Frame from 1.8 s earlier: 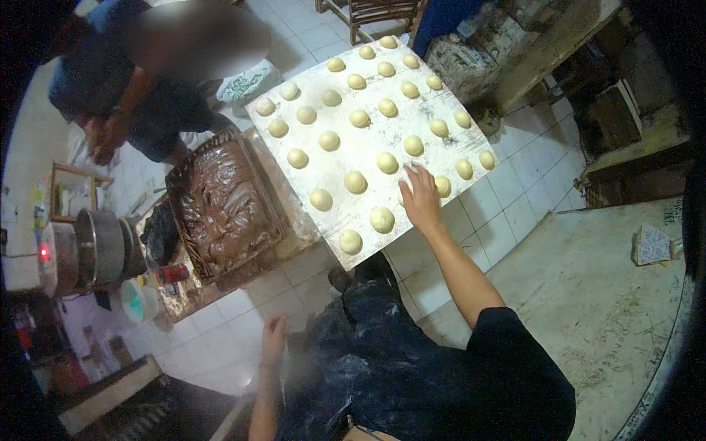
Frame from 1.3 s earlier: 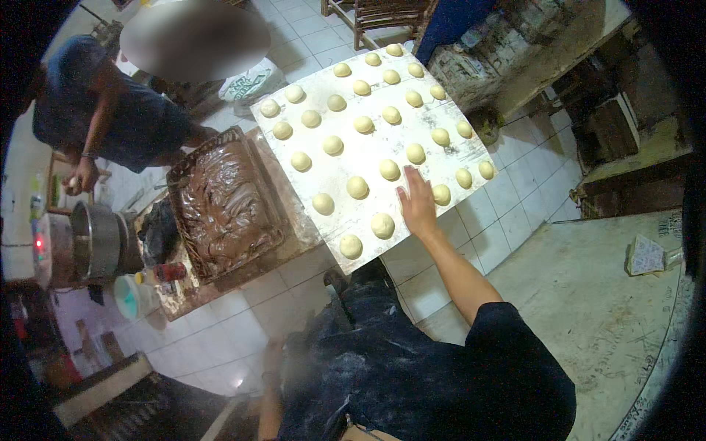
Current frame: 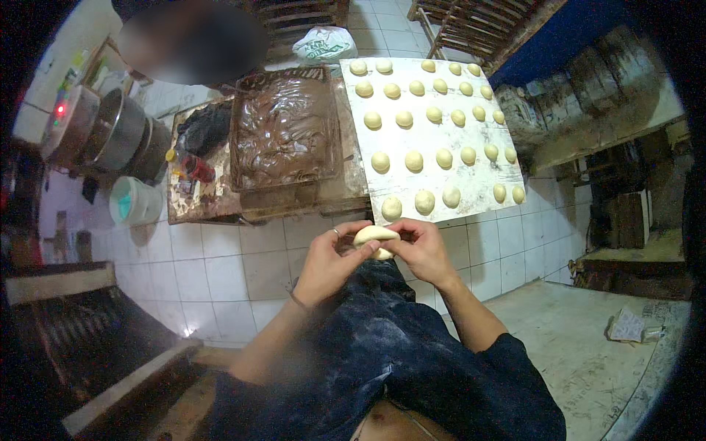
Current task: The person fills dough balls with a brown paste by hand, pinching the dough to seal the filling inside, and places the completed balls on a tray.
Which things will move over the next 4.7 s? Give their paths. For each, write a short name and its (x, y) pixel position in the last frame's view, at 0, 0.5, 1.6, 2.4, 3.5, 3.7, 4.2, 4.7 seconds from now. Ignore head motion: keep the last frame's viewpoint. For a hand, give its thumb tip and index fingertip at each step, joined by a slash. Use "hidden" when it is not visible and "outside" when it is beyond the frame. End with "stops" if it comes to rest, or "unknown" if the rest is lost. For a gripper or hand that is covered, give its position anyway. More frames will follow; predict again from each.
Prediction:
pale dough ball: (376, 239) (360, 243) (330, 233) (312, 232) (310, 180) (314, 189) (285, 218) (299, 222)
metal spoon: (346, 161) (346, 161) (346, 161) (336, 154) (333, 150) (325, 181) (335, 162) (343, 162)
left hand: (371, 241)/(369, 231) (353, 245)/(350, 233) (333, 236)/(334, 226) (316, 230)/(317, 224) (281, 164)/(311, 167) (283, 167)/(323, 175) (258, 205)/(287, 202) (271, 209)/(295, 197)
right hand: (380, 241)/(378, 233) (366, 252)/(362, 245) (348, 200)/(350, 194) (347, 153)/(346, 151) (351, 146)/(348, 148) (353, 182)/(341, 173) (344, 165)/(342, 160) (325, 229)/(304, 204)

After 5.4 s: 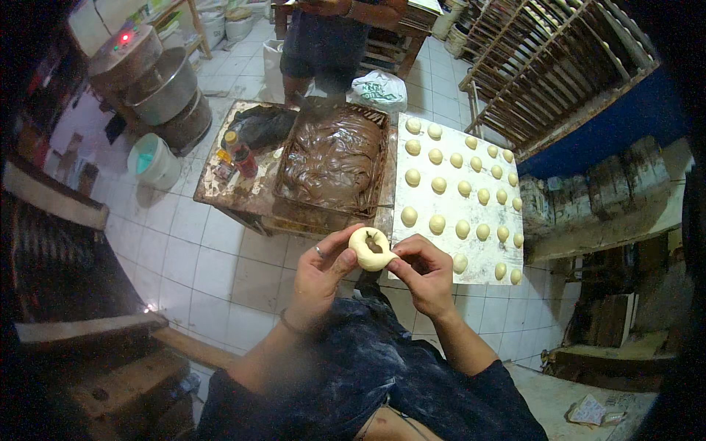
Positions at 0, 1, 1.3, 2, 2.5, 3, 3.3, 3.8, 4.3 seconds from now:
pale dough ball: (371, 248) (379, 282) (378, 291) (361, 289) (368, 284) (367, 290) (367, 288) (365, 292) (372, 296)
left hand: (352, 251)/(356, 227) (365, 287)/(366, 269) (370, 294)/(371, 283) (381, 305)/(378, 282) (385, 293)/(378, 268) (381, 309)/(381, 277) (383, 303)/(381, 266) (381, 310)/(380, 274) (389, 303)/(387, 281)
right hand: (387, 265)/(389, 256) (394, 286)/(391, 270) (389, 293)/(382, 273) (375, 297)/(369, 283) (380, 292)/(378, 280) (381, 301)/(376, 286) (378, 297)/(374, 280) (378, 300)/(370, 282) (384, 299)/(376, 285)

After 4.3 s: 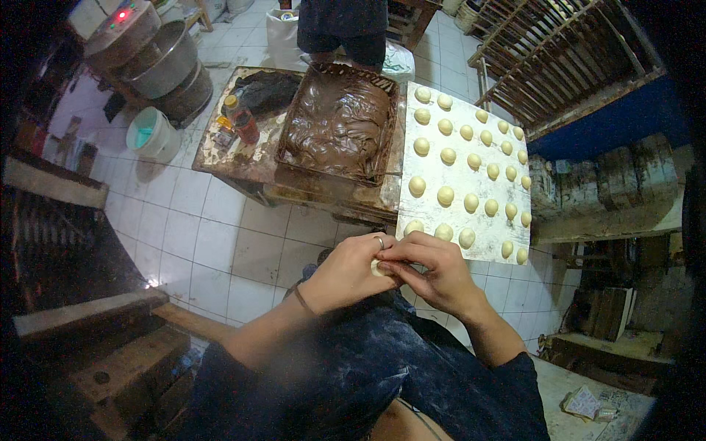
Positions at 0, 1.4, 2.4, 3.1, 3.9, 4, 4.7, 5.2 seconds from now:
pale dough ball: (379, 268) (407, 260) (397, 236) (376, 245) (392, 243) (397, 259) (460, 248) (487, 242)
left hand: (397, 276)/(395, 252) (435, 303)/(454, 249) (367, 199)/(414, 185) (358, 205)/(376, 223) (399, 242)/(393, 226) (405, 251)/(400, 235) (310, 247)/(310, 246) (299, 247)/(299, 247)
right hand: (393, 271)/(384, 255) (432, 263)/(408, 219) (420, 240)/(418, 213) (388, 244)/(386, 233) (410, 260)/(420, 221) (403, 271)/(408, 235) (486, 226)/(499, 223) (501, 245)/(512, 242)

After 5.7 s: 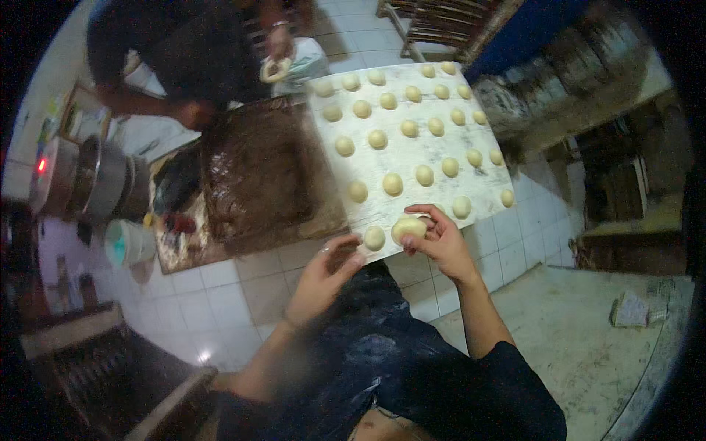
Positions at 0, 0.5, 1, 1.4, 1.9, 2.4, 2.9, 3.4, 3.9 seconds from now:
pale dough ball: (409, 229) (337, 285) (328, 285) (318, 288) (287, 290) (268, 277) (260, 258) (271, 276) (252, 280)
metal spoon: (319, 203) (319, 203) (319, 203) (319, 203) (299, 194) (300, 209) (297, 203) (299, 253) (307, 197)
left hand: (357, 262)/(357, 245) (340, 280)/(337, 268) (329, 286)/(327, 269) (335, 286)/(337, 276) (296, 282)/(300, 271) (275, 272)/(273, 262) (233, 247)/(270, 234) (243, 246)/(293, 245) (231, 262)/(264, 253)
right hand: (410, 236)/(408, 214) (348, 277)/(346, 273) (345, 282)/(343, 277) (329, 235)/(326, 219) (311, 194)/(311, 191) (307, 202)/(307, 204) (310, 195)/(307, 201) (326, 245)/(309, 241) (317, 198)/(315, 192)

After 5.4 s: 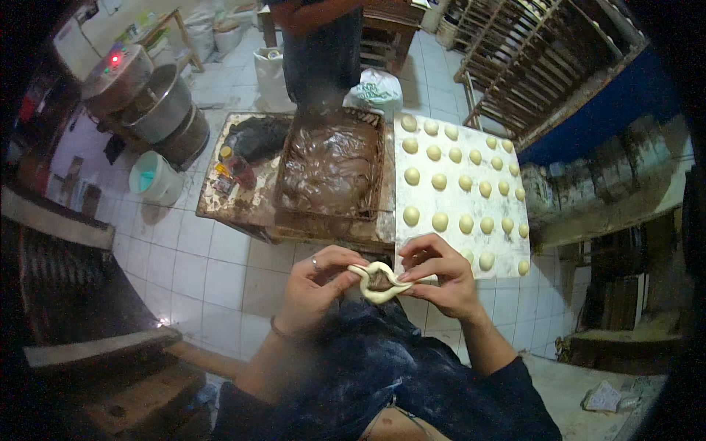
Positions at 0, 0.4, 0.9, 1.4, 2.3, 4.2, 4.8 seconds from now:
pale dough ball: (379, 282) (383, 267) (372, 267) (386, 305) (385, 269) (394, 295) (398, 289)
left hand: (355, 275)/(359, 263) (368, 293)/(365, 256) (349, 276)/(344, 262) (370, 317)/(367, 304) (375, 291)/(362, 255) (382, 312)/(388, 290) (390, 311)/(393, 291)
right hand: (404, 290)/(402, 275) (402, 274)/(397, 259) (396, 281)/(397, 273) (406, 305)/(399, 293) (400, 294)/(410, 268) (412, 295)/(410, 283) (407, 289)/(408, 267)

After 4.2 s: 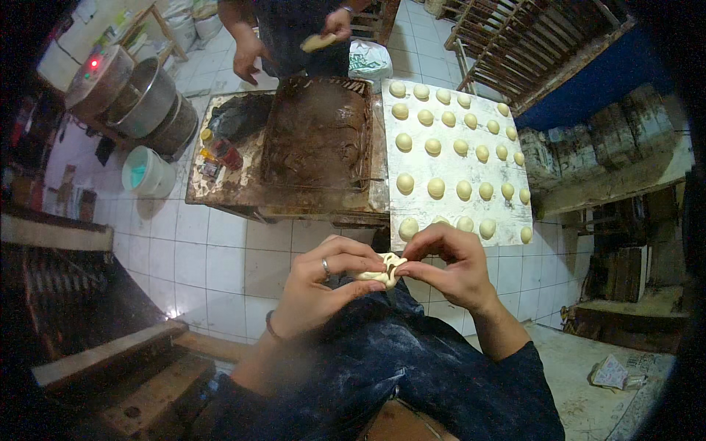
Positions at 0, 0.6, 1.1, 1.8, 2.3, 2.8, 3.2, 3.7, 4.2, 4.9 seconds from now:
pale dough ball: (385, 270) (389, 263) (381, 268) (359, 260) (355, 264) (361, 268) (361, 261) (363, 267) (365, 263) (361, 275)
left hand: (374, 289)/(379, 265) (381, 288)/(383, 266) (381, 281)/(375, 257) (380, 271)/(371, 237) (375, 278)/(368, 239) (381, 291)/(378, 250) (383, 284)/(376, 243) (384, 288)/(378, 253) (387, 285)/(380, 249) (386, 294)/(383, 271)
right hand: (405, 269)/(402, 256) (400, 262)/(399, 238) (400, 274)/(394, 264) (379, 265)/(375, 249) (370, 268)/(367, 257) (375, 277)/(365, 259) (381, 278)/(369, 258) (384, 275)/(369, 258) (381, 268)/(369, 251) (383, 284)/(368, 274)

